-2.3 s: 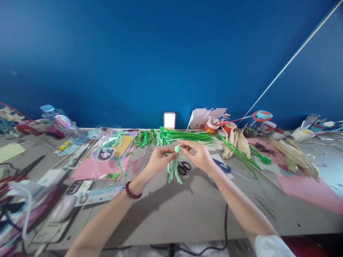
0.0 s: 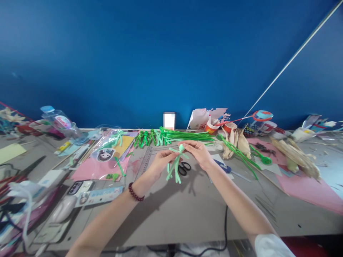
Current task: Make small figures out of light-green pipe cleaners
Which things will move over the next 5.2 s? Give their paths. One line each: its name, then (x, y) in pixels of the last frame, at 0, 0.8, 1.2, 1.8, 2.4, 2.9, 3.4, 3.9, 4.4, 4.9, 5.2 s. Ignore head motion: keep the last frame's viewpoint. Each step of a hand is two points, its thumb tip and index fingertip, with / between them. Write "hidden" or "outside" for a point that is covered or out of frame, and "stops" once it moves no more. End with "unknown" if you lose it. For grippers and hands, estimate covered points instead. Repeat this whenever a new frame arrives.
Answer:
light-green pipe cleaner figure: (179, 156) (174, 152) (174, 150) (177, 150) (188, 144) (181, 147) (154, 145) stops
bundle of long green pipe cleaners: (189, 136) (189, 136) (189, 136) (189, 136) (189, 136) (189, 136) (189, 136) (187, 135) (188, 136) (193, 126) (190, 134)
left hand: (179, 153)/(181, 158) (177, 151)/(178, 154) (177, 149)/(176, 157) (179, 151)/(175, 160) (183, 156)/(179, 167) (183, 158)/(184, 158) (156, 146)/(160, 152) stops
right hand: (183, 145)/(179, 144) (179, 148)/(176, 152) (177, 150)/(175, 149) (177, 150)/(179, 160) (188, 142)/(186, 145) (180, 147)/(177, 151) (188, 145)/(184, 143) (183, 140)/(179, 140) (183, 139)/(180, 134) (187, 127)/(186, 124) (182, 139)/(181, 133)

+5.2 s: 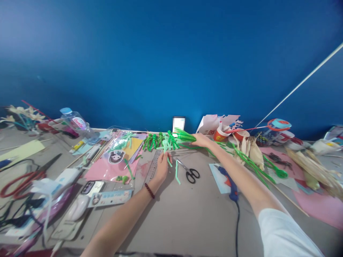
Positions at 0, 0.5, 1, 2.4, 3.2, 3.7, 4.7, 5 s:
bundle of long green pipe cleaners: (200, 141) (198, 144) (199, 138) (202, 133) (216, 122) (199, 138) (198, 141) (198, 142)
right hand: (191, 144)/(189, 138) (190, 147)/(187, 142) (192, 139)/(191, 135) (195, 133)/(195, 130) (206, 119)/(204, 121) (194, 138)/(190, 136) (189, 142)/(189, 135) (190, 143)/(187, 138)

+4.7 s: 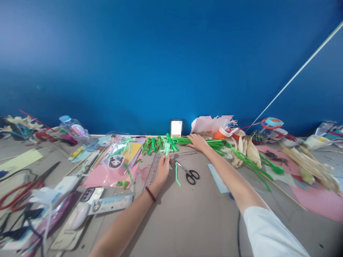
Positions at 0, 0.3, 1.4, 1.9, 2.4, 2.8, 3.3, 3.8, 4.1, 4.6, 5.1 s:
light-green pipe cleaner figure: (167, 151) (167, 151) (177, 159) (178, 166) (179, 167) (178, 168) (179, 170) (181, 169) stops
bundle of long green pipe cleaners: (196, 142) (196, 144) (202, 147) stops
short light-green pipe cleaner piece: (176, 174) (176, 174) (181, 166) hidden hidden hidden hidden hidden hidden hidden hidden
left hand: (169, 155)/(172, 158) (168, 154)/(171, 158) (177, 160)/(177, 164) (181, 169)/(179, 168) (179, 168)/(178, 170) (179, 169)/(178, 169) (180, 170)/(178, 171) (180, 170)/(178, 169) (182, 172)/(182, 169) (179, 172)/(181, 169) (179, 172)/(181, 169)
right hand: (188, 144)/(187, 137) (189, 145)/(186, 140) (182, 165)/(183, 165) (183, 168)/(182, 169) (182, 168)/(182, 170) (181, 170)/(181, 170) (182, 171)/(181, 170) stops

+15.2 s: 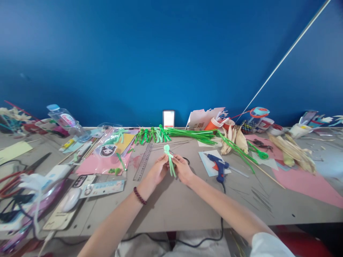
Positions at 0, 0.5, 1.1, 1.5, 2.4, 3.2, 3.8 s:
right hand: (171, 157)/(171, 159) (176, 156)/(173, 156) (174, 155)/(172, 156) (172, 157)/(172, 159) (173, 157)/(172, 158) (191, 151)/(186, 147) (224, 182)/(221, 175)

